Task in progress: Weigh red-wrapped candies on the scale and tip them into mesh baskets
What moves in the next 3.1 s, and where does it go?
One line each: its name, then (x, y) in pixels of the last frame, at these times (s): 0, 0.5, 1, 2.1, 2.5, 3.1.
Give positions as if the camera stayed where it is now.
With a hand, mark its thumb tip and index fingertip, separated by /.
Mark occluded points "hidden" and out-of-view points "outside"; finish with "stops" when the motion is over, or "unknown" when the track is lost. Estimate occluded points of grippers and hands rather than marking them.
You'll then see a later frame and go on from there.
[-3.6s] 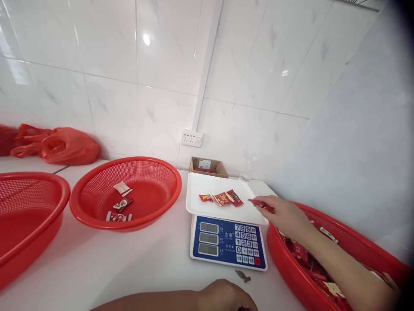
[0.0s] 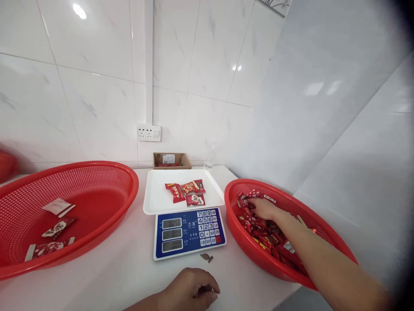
small red and gold candy: hidden hidden (244, 210) (207, 197) stops
slim red and white candy: hidden hidden hidden hidden (244, 206) (248, 196)
right hand: (255, 211)/(245, 202) (248, 194)/(243, 193) (246, 214)/(245, 207) (238, 200)/(239, 203) (242, 205)/(237, 202) (247, 192)/(245, 189)

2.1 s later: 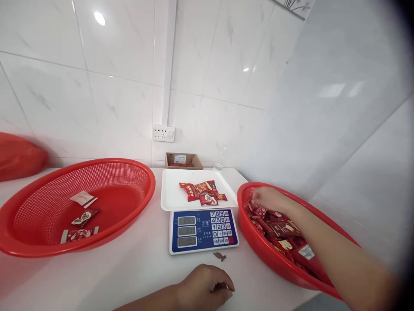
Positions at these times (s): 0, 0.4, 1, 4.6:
slim red and white candy: hidden (258, 208) (262, 199) hidden
left hand: (230, 294)/(236, 293) (229, 294)/(235, 293) (228, 295)/(234, 292) (2, 247)/(48, 211)
right hand: (252, 202)/(252, 205) (255, 207)/(250, 204) (261, 195)/(259, 192) (158, 300)/(145, 284)

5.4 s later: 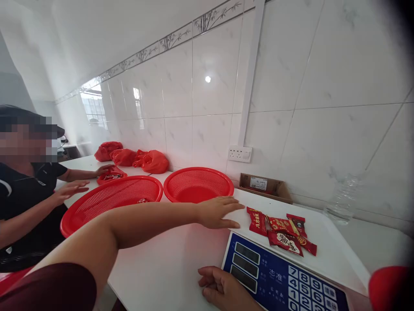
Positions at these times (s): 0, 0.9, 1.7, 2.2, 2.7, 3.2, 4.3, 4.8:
handful of red candy packets: (280, 233) (260, 201) (196, 202) (196, 202) hidden hidden hidden hidden
pair of red-wrapped candies: (299, 230) (299, 230) (299, 230) (318, 236) (250, 182) hidden hidden hidden
left hand: (240, 228)/(245, 207) (276, 200)/(264, 197) (296, 241)/(281, 206) (335, 250)/(319, 236) (261, 179)/(254, 180) (216, 217)/(220, 203) outside outside
right hand: (199, 294)/(196, 275) (201, 296)/(197, 275) (200, 295)/(197, 273) (200, 294)/(198, 280) (202, 294)/(197, 273) (200, 294)/(197, 274) outside outside

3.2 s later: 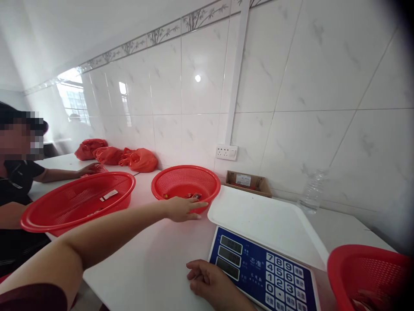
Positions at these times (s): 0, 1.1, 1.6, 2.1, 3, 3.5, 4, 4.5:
red candy with white and gold print: hidden hidden hidden hidden outside (380, 241) (263, 215) (263, 215)
left hand: (203, 213)/(207, 199) outside outside outside outside outside outside outside
right hand: (187, 286)/(184, 268) outside/(331, 310) outside unknown

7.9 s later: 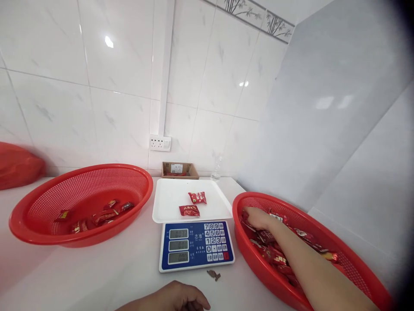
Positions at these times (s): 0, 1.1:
right hand: (246, 221)/(242, 218) (247, 209)/(247, 208)

